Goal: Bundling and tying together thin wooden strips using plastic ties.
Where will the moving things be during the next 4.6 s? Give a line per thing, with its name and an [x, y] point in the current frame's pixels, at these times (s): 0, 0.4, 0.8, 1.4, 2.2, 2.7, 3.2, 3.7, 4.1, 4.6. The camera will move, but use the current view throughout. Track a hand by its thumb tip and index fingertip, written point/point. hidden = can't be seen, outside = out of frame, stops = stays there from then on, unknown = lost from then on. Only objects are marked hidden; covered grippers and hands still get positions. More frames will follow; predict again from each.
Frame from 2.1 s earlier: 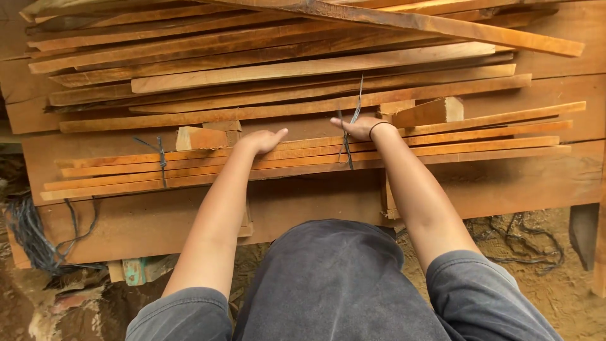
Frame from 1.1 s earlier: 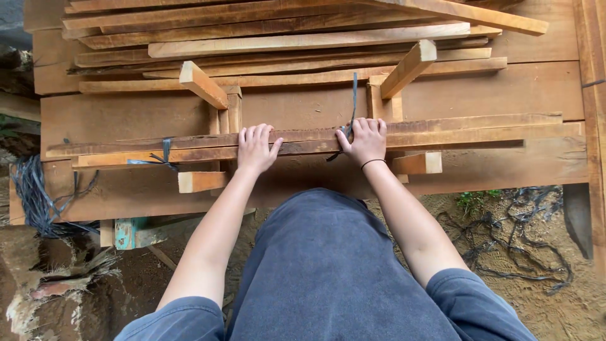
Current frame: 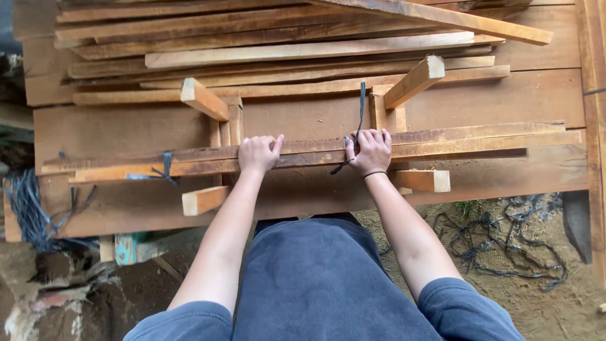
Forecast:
tied bundle of thin wooden strips: [311, 152] [310, 151] [309, 146] [308, 163] [300, 128] [311, 131] [312, 132] [317, 142] stops
left hand: [281, 140]/[271, 151] [280, 136]/[273, 143] [269, 132]/[273, 135] [258, 155]/[274, 173] [256, 123]/[270, 126] [253, 120]/[276, 134] [309, 109]/[305, 123] [301, 107]/[280, 127] [295, 108]/[279, 129] [282, 123]/[275, 133]
right hand: [349, 140]/[353, 134] [351, 141]/[357, 136] [352, 126]/[357, 126] [293, 149]/[316, 150] [318, 151]/[322, 107] [320, 153]/[322, 107] [310, 137]/[316, 109] [325, 104]/[351, 120] [328, 104]/[352, 121] [341, 120]/[350, 127]

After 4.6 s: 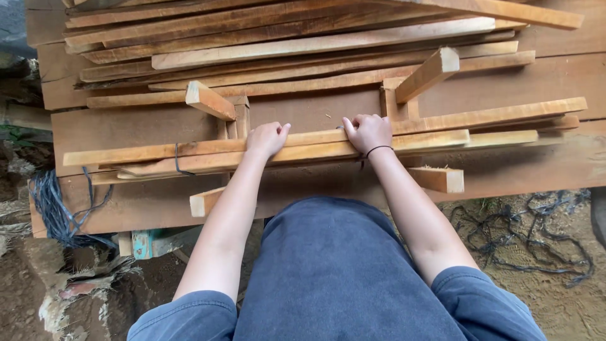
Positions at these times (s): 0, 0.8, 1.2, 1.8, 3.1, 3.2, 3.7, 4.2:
tied bundle of thin wooden strips: [320, 146] [314, 159] [314, 165] [313, 152] [315, 140] stops
left hand: [286, 127]/[279, 137] [270, 151]/[279, 172] [273, 148]/[293, 166] [266, 148]/[275, 152] [285, 119]/[284, 116] [290, 129]/[282, 123] stops
right hand: [345, 122]/[354, 129] [314, 138]/[331, 143] [306, 148]/[328, 151] [311, 169]/[321, 134] [319, 157]/[319, 118] [320, 156]/[320, 116] [321, 156]/[320, 117] [322, 103]/[351, 119]

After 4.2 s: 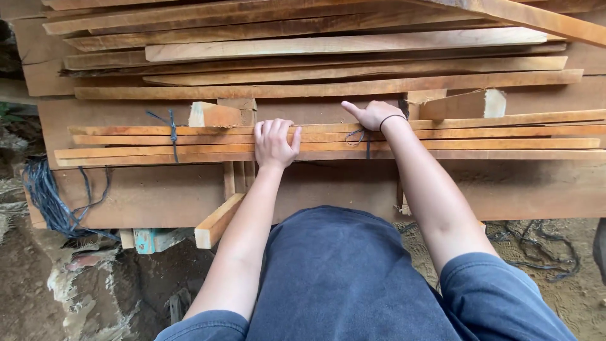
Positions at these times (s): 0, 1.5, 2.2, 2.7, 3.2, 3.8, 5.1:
tied bundle of thin wooden strips: [327, 142] [326, 152] [325, 163] [324, 161] [336, 166] [323, 133] [327, 132]
left hand: [299, 130]/[291, 124] [297, 147]/[288, 136] [292, 185]/[286, 159] [294, 185]/[286, 159] [306, 190]/[301, 183] [283, 126]/[291, 135] [305, 89]/[305, 94]
right hand: [339, 105]/[367, 119] [333, 142]/[352, 135] [332, 175]/[349, 148] [333, 174]/[350, 147] [319, 173]/[340, 164] [325, 158]/[328, 113] [358, 95]/[371, 106]

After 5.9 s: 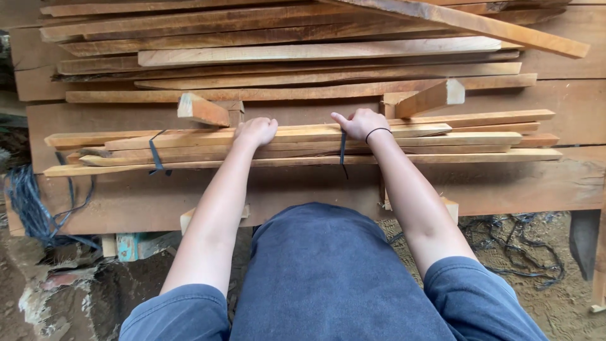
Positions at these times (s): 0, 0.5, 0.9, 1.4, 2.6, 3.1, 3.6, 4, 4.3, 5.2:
tied bundle of thin wooden strips: [308, 145] [305, 159] [303, 157] [304, 159] [304, 166] [291, 157] [303, 150] [303, 143] [295, 146] [290, 151]
left hand: [273, 121]/[269, 130] [278, 152]/[270, 146] [255, 166]/[266, 140] [265, 172]/[267, 144] [271, 162]/[282, 187] [251, 153]/[268, 159] [249, 147]/[268, 149] [255, 141]/[272, 142] [267, 137]/[273, 150] [215, 163]/[245, 152]
right hand: [330, 114]/[347, 130] [330, 159]/[344, 141] [350, 153]/[349, 138] [352, 173]/[353, 144] [299, 145]/[318, 153] [294, 165]/[316, 149] [313, 170]/[318, 129] [318, 164]/[314, 121] [317, 165]/[314, 124] [321, 139]/[336, 141]

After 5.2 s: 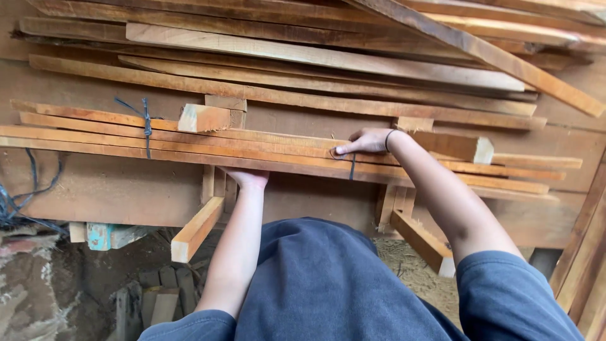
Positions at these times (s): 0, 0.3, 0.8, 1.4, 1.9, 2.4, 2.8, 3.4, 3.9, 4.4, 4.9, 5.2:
tied bundle of thin wooden strips: [298, 154] [299, 154] [301, 159] [376, 236] [486, 247] [575, 251] [587, 220] outside outside outside outside outside
left hand: [215, 159]/[248, 146] [207, 159]/[240, 146] [174, 191]/[209, 165] [207, 201]/[238, 175] [368, 182]/[370, 162] [533, 177]/[500, 159] [600, 152]/[551, 131] outside outside outside outside outside
right hand: [336, 150]/[350, 148] [335, 151]/[347, 151] [355, 177]/[363, 166] [460, 299]/[445, 286] [527, 304]/[509, 307] [577, 295]/[556, 297] [584, 256]/[548, 254] outside outside outside/[605, 220] outside/[603, 211] outside/[600, 208]

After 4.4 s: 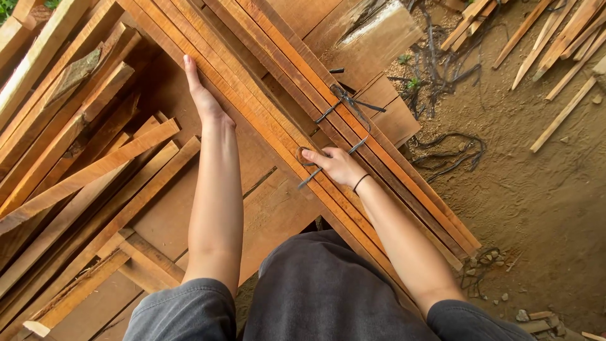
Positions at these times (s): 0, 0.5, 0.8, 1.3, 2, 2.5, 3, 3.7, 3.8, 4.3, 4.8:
tied bundle of thin wooden strips: [282, 131] [270, 126] [270, 127] [270, 123] [272, 120] [274, 118] [268, 118] [264, 116] [264, 116] [271, 113] [263, 104]
left hand: [189, 60]/[201, 57] [184, 52]/[195, 50] [176, 57]/[195, 51] [182, 46]/[197, 46] [184, 48]/[209, 58] [189, 54]/[213, 62] [185, 61]/[213, 59] [182, 53]/[209, 65] [183, 53]/[208, 60] [191, 49]/[216, 62] [183, 34]/[203, 49]
right hand: [306, 155]/[312, 163] [297, 144]/[307, 155] [295, 146]/[307, 152] [297, 135]/[306, 144] [307, 136]/[315, 144] [310, 132]/[317, 141] [299, 134]/[329, 129] [295, 131]/[305, 139] [295, 131]/[303, 137] [307, 128]/[306, 137] [292, 116]/[296, 124]

